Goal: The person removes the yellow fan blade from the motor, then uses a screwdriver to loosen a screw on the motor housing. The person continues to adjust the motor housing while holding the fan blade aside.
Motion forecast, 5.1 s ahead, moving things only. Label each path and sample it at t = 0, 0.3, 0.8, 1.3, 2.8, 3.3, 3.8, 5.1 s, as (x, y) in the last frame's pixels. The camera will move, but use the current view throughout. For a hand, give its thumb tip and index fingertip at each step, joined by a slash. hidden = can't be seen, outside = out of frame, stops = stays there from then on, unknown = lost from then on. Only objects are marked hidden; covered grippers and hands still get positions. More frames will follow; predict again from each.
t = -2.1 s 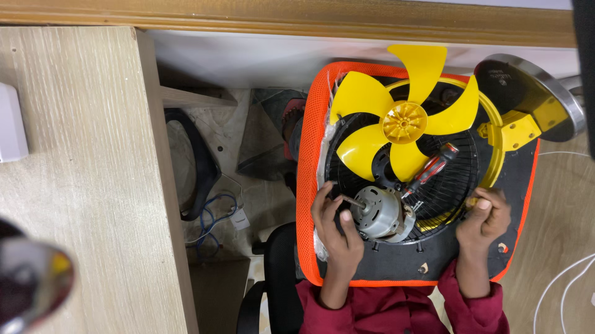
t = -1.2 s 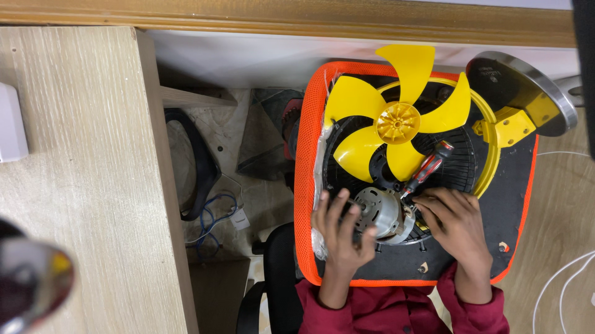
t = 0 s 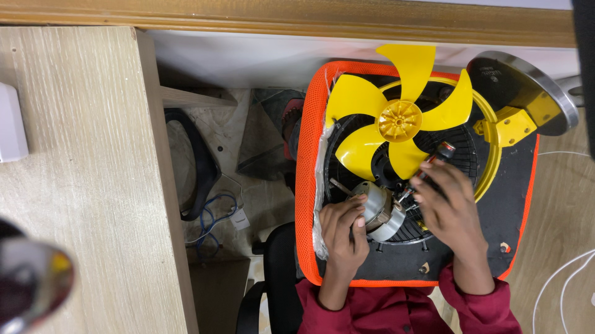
yellow fan blade: (400, 121) (400, 121) (400, 121) (400, 121) (439, 145) (397, 140) (441, 196) (406, 159)
silver fan motor: (377, 211) (374, 210) (396, 226) stops
left hand: (362, 213)/(362, 209) (332, 190)/(330, 180) (330, 166)/(330, 151) (330, 171)/(326, 155) (429, 178)/(423, 171) (392, 180)/(390, 165) (432, 226)/(431, 211) (338, 189)/(352, 167)
right hand: (413, 193)/(413, 179) (401, 193)/(394, 181) (466, 179)/(473, 175) (491, 164)/(499, 153) (485, 163)/(489, 156) (484, 166)/(492, 154) (486, 165)/(486, 155) (492, 217)/(483, 215)

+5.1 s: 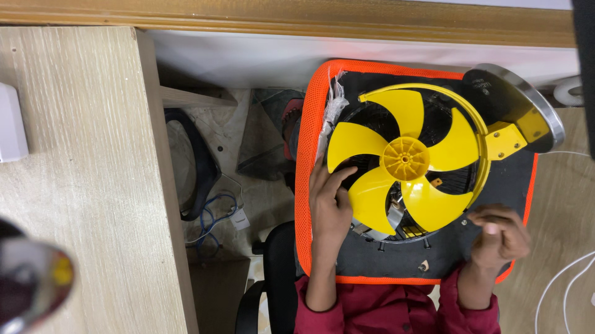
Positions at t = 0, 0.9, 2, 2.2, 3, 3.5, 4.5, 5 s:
yellow fan blade: (405, 159) (416, 176) (424, 176) (424, 176) (424, 176) (424, 176) (424, 176) (423, 164)
red and black screwdriver: hidden (513, 204) (533, 264) (527, 258) (489, 237) (467, 213) (485, 270) (465, 251)
black fan grille with yellow stand: (411, 165) (406, 164) (417, 168) (427, 171) (431, 169) (417, 167) (411, 163) (411, 163)
left hand: (338, 189)/(351, 167) (349, 194)/(366, 186) (415, 254)/(389, 213) (414, 259)/(395, 230) (368, 146)/(361, 122) (348, 160)/(343, 140) (336, 190)/(330, 169) (343, 195)/(332, 177)
right hand: (491, 217)/(483, 215) (509, 209)/(540, 194) (536, 276)/(581, 268) (522, 272)/(581, 273) (470, 217)/(487, 222) (453, 193)/(471, 198) (467, 253)/(485, 249) (450, 223)/(465, 227)

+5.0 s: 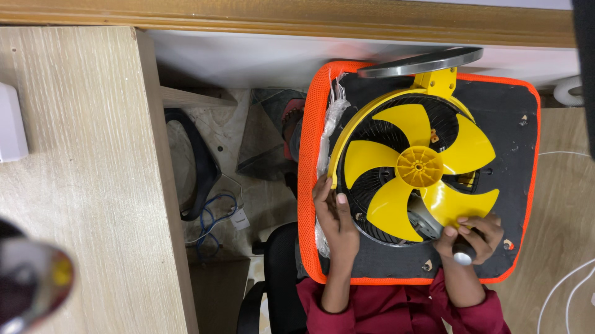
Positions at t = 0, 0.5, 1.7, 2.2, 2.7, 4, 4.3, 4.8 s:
yellow fan blade: (419, 167) (421, 171) (423, 187) (438, 194) (427, 182) (439, 189) (431, 183) (431, 200)
red and black screwdriver: (462, 252) (476, 248) (503, 248) (520, 253) (485, 242) (513, 260) (511, 254) (516, 241)
black fan grille with yellow stand: (409, 164) (412, 165) (412, 168) (412, 168) (416, 169) (423, 166) stops
left hand: (341, 197)/(330, 178) (348, 203)/(328, 185) (352, 207)/(336, 188) (355, 212)/(338, 191) (349, 201)/(333, 182) (443, 218)/(462, 204) (425, 216)/(447, 192) (426, 221)/(426, 211)
right hand: (448, 224)/(463, 229) (460, 223)/(476, 223) (487, 214)/(495, 226) (501, 222)/(516, 227) (471, 219)/(486, 217) (498, 242)/(512, 239) (496, 232)/(511, 229) (510, 232)/(525, 230)

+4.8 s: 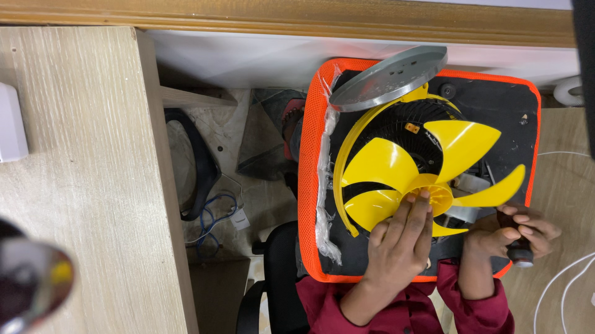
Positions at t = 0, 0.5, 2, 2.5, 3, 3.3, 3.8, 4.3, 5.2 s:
yellow fan blade: (429, 198) (435, 201) (387, 173) stops
silver fan motor: (466, 199) (466, 199) (468, 196) (435, 217) (427, 228) (449, 237) (466, 247) (452, 249) (438, 228)
red and black screwdriver: (514, 239) (514, 252) (514, 254) (447, 269) (458, 186) stops
left hand: (424, 219)/(424, 209) (440, 231)/(435, 216) (472, 217)/(462, 175) (399, 216)/(422, 193) (386, 208)/(420, 214) (434, 221)/(437, 216) (471, 294)/(452, 208) (451, 297)/(448, 221) (451, 261)/(431, 204)
right hand: (509, 231)/(524, 229) (514, 244)/(525, 240) (509, 284)/(536, 272) (422, 266)/(440, 244) (430, 240)/(480, 238) (485, 251)/(460, 221) (478, 234)/(487, 221) (490, 237)/(473, 237) (473, 260)/(457, 201)

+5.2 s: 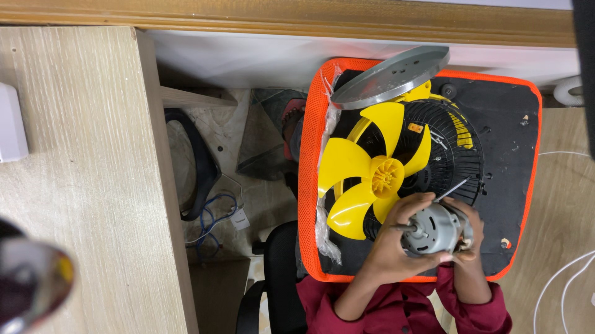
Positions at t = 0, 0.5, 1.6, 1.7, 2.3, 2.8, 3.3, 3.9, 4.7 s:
silver fan motor: (435, 229) (434, 227) (425, 221) (416, 217) (421, 198) (408, 202) (415, 194) (409, 191) (402, 196)
red and black screwdriver: (448, 192) (448, 192) (448, 192) (448, 192) (448, 192) (431, 228) (528, 212) (518, 187) (505, 192)
left hand: (448, 262)/(428, 205) (448, 252)/(414, 202) (423, 252)/(384, 205) (416, 261)/(425, 227) (414, 225)/(418, 192) (412, 233)/(401, 196) (422, 223)/(407, 191) (417, 221)/(395, 188) (420, 223)/(415, 202)
right hand: (471, 261)/(454, 202) (425, 252)/(466, 214) (425, 246)/(452, 206) (419, 242)/(439, 202) (428, 232)/(438, 210) (443, 228)/(436, 211) (496, 207)/(589, 241) (525, 192)/(566, 185) (509, 197)/(549, 184)

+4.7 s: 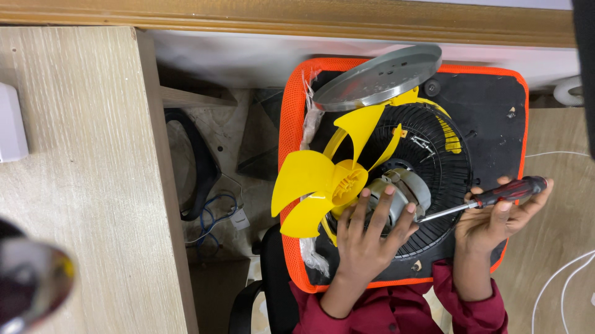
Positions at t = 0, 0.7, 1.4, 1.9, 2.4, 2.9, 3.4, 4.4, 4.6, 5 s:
silver fan motor: (399, 198) (372, 185) (378, 187) (380, 185) (374, 184) (372, 183) stops
red and black screwdriver: (500, 195) (483, 214) (495, 182) (464, 189) (474, 195) (473, 186) (477, 159) (465, 162) (458, 157) (468, 162)
left hand: (417, 224)/(411, 204) (379, 215)/(370, 191) (383, 213)/(381, 201) (386, 212)/(381, 200) (377, 211)/(374, 201) (372, 206)/(375, 196) (367, 205)/(368, 194) (367, 203)/(368, 192) stops
right hand: (507, 198)/(547, 185) (479, 218)/(551, 220) (500, 191)/(548, 171) (458, 197)/(507, 179) (476, 201)/(519, 186) (482, 191)/(516, 178) (486, 165)/(524, 146) (487, 164)/(504, 144) (484, 158)/(498, 141) (489, 166)/(507, 150)

